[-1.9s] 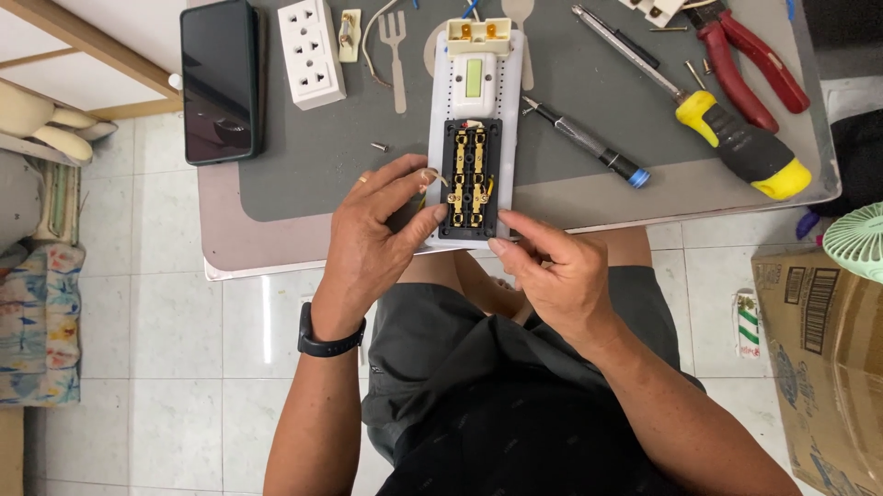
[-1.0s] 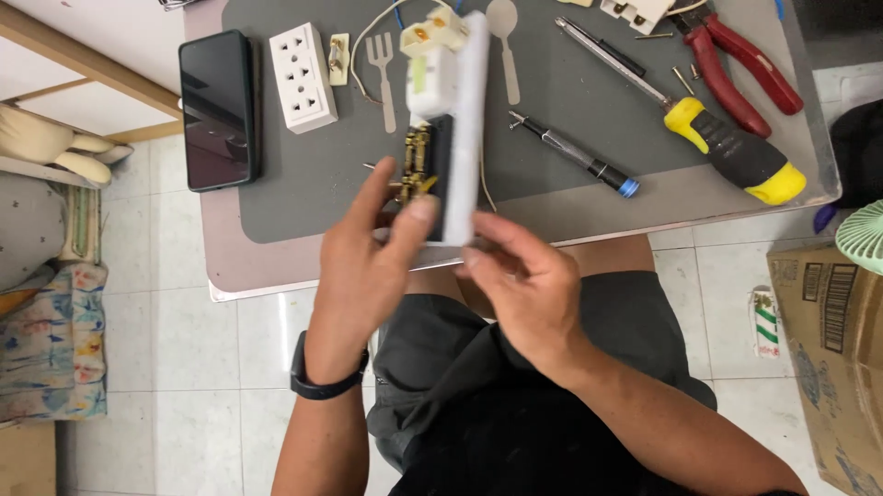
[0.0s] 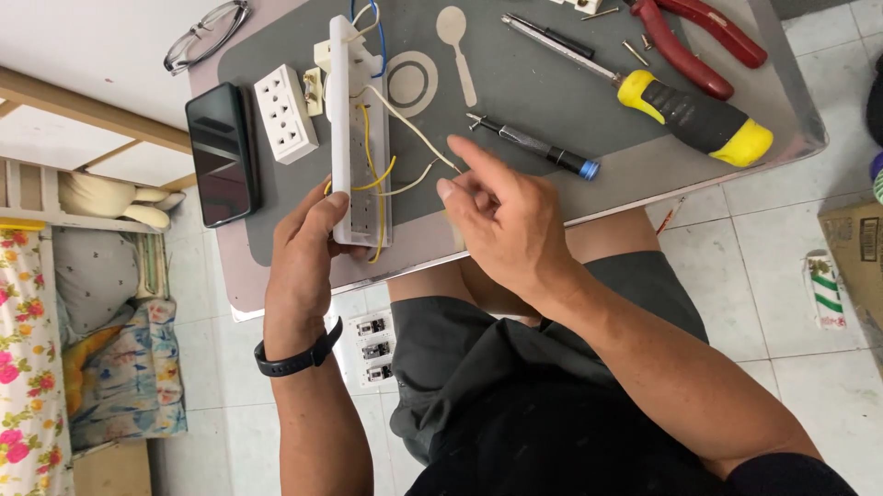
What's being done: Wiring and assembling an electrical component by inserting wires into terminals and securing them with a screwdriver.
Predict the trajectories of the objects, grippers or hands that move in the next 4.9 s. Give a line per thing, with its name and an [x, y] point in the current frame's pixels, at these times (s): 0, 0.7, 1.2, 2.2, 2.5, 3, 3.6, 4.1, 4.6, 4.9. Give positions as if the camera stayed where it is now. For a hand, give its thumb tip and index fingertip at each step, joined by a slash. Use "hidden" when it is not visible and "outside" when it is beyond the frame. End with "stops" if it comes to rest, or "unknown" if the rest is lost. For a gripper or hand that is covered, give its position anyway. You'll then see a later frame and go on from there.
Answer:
white perforated mounting board with switch: [356, 132] [428, 136] [435, 138] [435, 138] [436, 129] stops
black socket base with brass terminals: [373, 167] [406, 172] [426, 186] [424, 177] [428, 207] [432, 206] [425, 182] [434, 176] [424, 177] [448, 173]
short white wire: hidden [353, 173] [355, 178] [355, 178] [347, 175] [356, 182] [359, 187] [398, 180] [374, 195] [390, 185]
short yellow wire: [370, 182] [384, 189] [397, 196] stops
left hand: [349, 195]/[349, 176] [445, 202]/[381, 165] [431, 250]/[397, 187] [398, 239]/[389, 209] [370, 206]/[365, 191] [440, 249]/[384, 200] [434, 244]/[381, 194] [391, 159]/[401, 167] [383, 191]/[394, 181] [383, 170]/[378, 158]
right hand: [451, 187]/[453, 147] [460, 215]/[457, 182] [445, 233]/[441, 170] [410, 208]/[406, 179] [353, 181]/[339, 157] [377, 192]/[355, 171] [410, 198]/[398, 163] [420, 233]/[415, 192] [422, 230]/[411, 163] [446, 223]/[439, 159]

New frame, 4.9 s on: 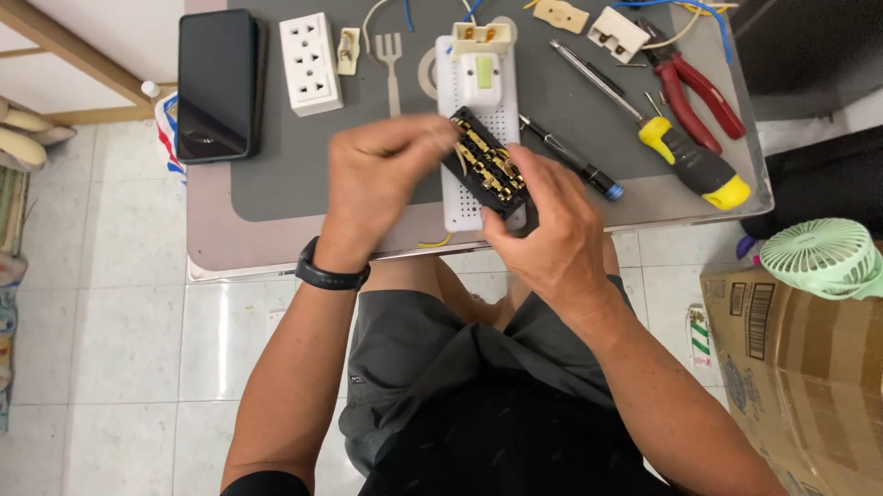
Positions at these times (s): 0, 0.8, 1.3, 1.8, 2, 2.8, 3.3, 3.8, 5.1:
black socket base with brass terminals: [487, 163] [495, 175] [491, 181] [497, 170] [492, 168] [497, 174] stops
precision screwdriver with blue cap: [571, 157] [571, 157] [573, 153] [573, 164] [554, 161] [597, 130] [628, 129] [561, 163] [592, 138]
short white wire: [459, 154] [497, 187] [505, 202] [455, 160] [465, 168] [407, 148] [380, 138] [452, 193] [472, 182]
left hand: [452, 138]/[453, 125] [490, 194]/[500, 184] [502, 205]/[507, 192] [458, 166]/[465, 154] [462, 173]/[468, 158] [555, 120]/[554, 97] [382, 148]/[379, 127] [452, 197]/[452, 174] [464, 184]/[471, 179]
right hand: [487, 207]/[510, 142] [509, 192]/[519, 182] [594, 175]/[601, 151] [607, 160]/[614, 117] [558, 195]/[585, 175] [620, 148]/[613, 148] [624, 123]/[660, 114] [567, 135]/[592, 136] [589, 124]/[537, 117]

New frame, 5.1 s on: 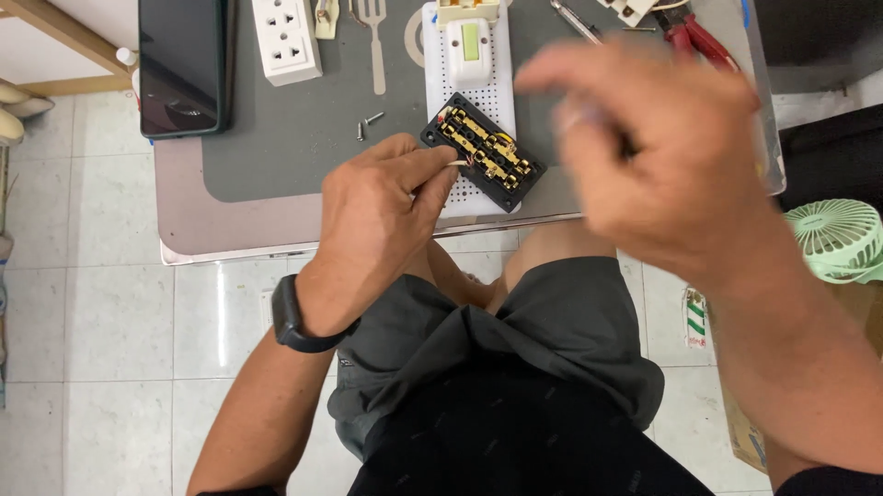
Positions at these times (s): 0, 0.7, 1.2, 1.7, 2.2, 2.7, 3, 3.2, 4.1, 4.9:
precision screwdriver with blue cap: [586, 116] [550, 228] [561, 266] [609, 244] [605, 227] [544, 206] [531, 214] [531, 216] [508, 209] [508, 216]
short white wire: [457, 163] [489, 217] [491, 226] [504, 218] [518, 210] [497, 188] [486, 176] [482, 171] stops
left hand: [448, 165]/[456, 159] [435, 197]/[431, 228] [507, 300]/[432, 243] [430, 182]/[441, 210] [543, 322]/[502, 196] [448, 130]/[422, 168] [450, 154]/[431, 175] [442, 167]/[436, 190] [457, 171]/[444, 186] [466, 196]/[475, 176]
right hand: [584, 99]/[525, 90] [507, 227]/[523, 245] [501, 222]/[521, 189] [559, 215]/[554, 245] [541, 201]/[535, 237] [512, 182]/[512, 165] [508, 172]/[500, 172] [505, 172]/[498, 176] [496, 172]/[488, 186] [489, 181]/[475, 180]

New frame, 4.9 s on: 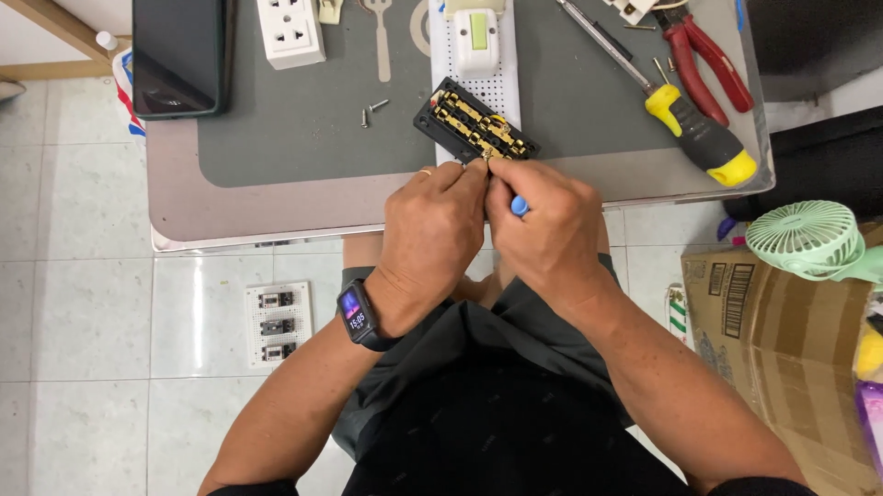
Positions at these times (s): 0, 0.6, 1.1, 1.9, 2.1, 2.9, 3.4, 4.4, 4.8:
black socket base with brass terminals: [475, 128] [475, 128] [492, 136] [498, 136] [499, 137] [502, 144] [505, 145] [509, 149] [513, 151]
precision screwdriver with blue cap: [519, 205] [655, 174] [616, 115] [573, 125] [566, 127] [565, 127] [564, 124] [551, 109] [548, 116]
short white wire: [486, 161] [484, 160] [483, 157] [356, 143] [355, 133] [356, 108] hidden hidden hidden
left hand: [475, 186]/[484, 166] [472, 168]/[478, 156] [497, 179]/[481, 147] [493, 152]/[493, 155] [493, 154]/[494, 153] [494, 149]/[488, 161] [500, 152]/[485, 158] [504, 140]/[479, 160] [496, 132]/[483, 157]
right hand: [500, 170]/[486, 169] [663, 127]/[656, 86] [668, 57]/[632, 63] [603, 78]/[583, 66] [590, 81]/[570, 74] [588, 84]/[564, 81] [586, 79]/[561, 73] [561, 102]/[554, 96] [561, 102]/[611, 96]

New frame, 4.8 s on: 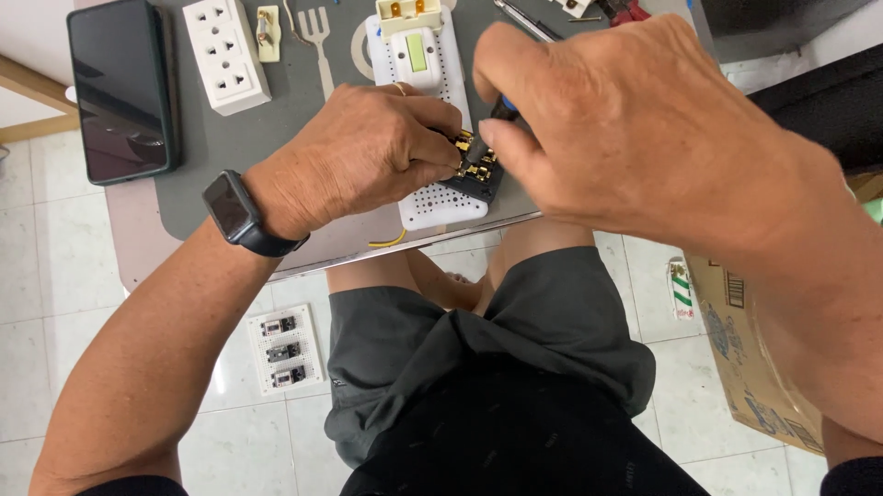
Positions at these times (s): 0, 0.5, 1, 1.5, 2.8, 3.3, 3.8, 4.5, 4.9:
black socket base with brass terminals: [469, 163] [465, 165] [455, 166] [460, 160] [448, 159] [452, 163] [446, 153] [437, 144] [445, 151]
precision screwdriver with blue cap: [490, 130] [487, 132] [478, 131] [469, 131] [463, 149] [475, 123] [523, 94] [542, 112] [542, 112]
short white wire: hidden hidden [309, 117] [306, 120] [304, 134] [305, 136] [392, 126] [387, 169] [415, 160]
short yellow wire: [462, 136] [462, 136] [462, 136] [462, 136] [462, 136] [462, 136] [462, 136] [441, 121] [428, 132]
left hand: [446, 148]/[437, 175] [448, 160]/[456, 167] [446, 167]/[446, 178] [444, 171]/[442, 171] [445, 167]/[443, 174] [439, 169]/[441, 168] [351, 140]/[352, 114] [374, 201]/[322, 257] [382, 186]/[396, 207]
right hand: [503, 113]/[548, 104] [459, 130]/[557, 112] [476, 120]/[518, 139] [487, 131]/[519, 105] [473, 167]/[512, 150] [454, 128]/[507, 122] [549, 125]/[538, 117] [498, 160]/[466, 100] [488, 143]/[449, 87]

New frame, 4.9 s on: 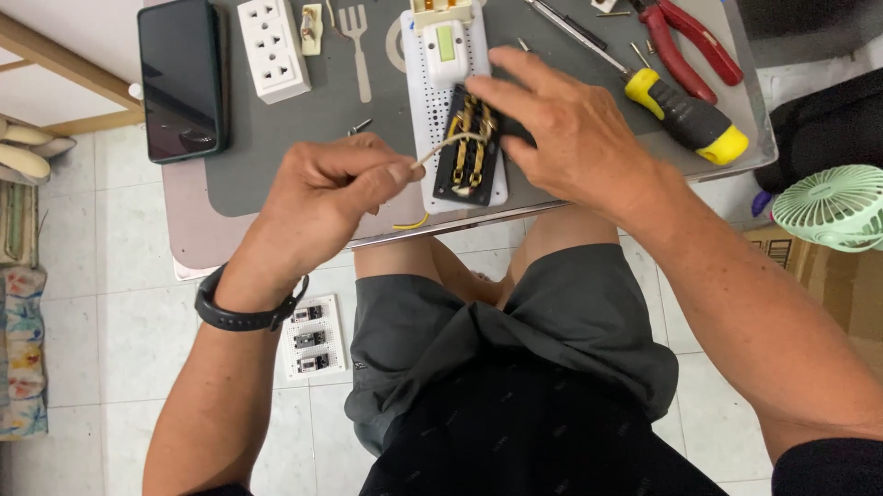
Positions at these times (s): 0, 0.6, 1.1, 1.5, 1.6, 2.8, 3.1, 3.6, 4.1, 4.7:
black socket base with brass terminals: [469, 143] [466, 134] [478, 129] [488, 135] [491, 143] [471, 150] [472, 164] [453, 140] [463, 141] [478, 137]
short white wire: [439, 146] [454, 164] [491, 155] [541, 173] [553, 179] [504, 167] [460, 172] [390, 181] [393, 132] [432, 115]
short yellow wire: [454, 124] [444, 137] [454, 152] [454, 152] [454, 152] [402, 156] [441, 144] [511, 104] [510, 123] [510, 149]
left hand: [407, 170]/[420, 190] [452, 214]/[463, 197] [491, 207]/[490, 201] [431, 164]/[410, 122] [442, 168]/[425, 123] [417, 167]/[412, 128] [439, 97]/[462, 66] [356, 42]/[398, 6] [349, 146]/[345, 134] [417, 160]/[426, 144]
right hand: [512, 136]/[476, 82] [462, 195]/[482, 104] [477, 165]/[477, 180] [519, 145]/[524, 176] [530, 151]/[537, 186] [511, 198]/[524, 230] [531, 145]/[531, 127] [467, 191]/[478, 200] [475, 190]/[463, 156] [494, 190]/[476, 153]

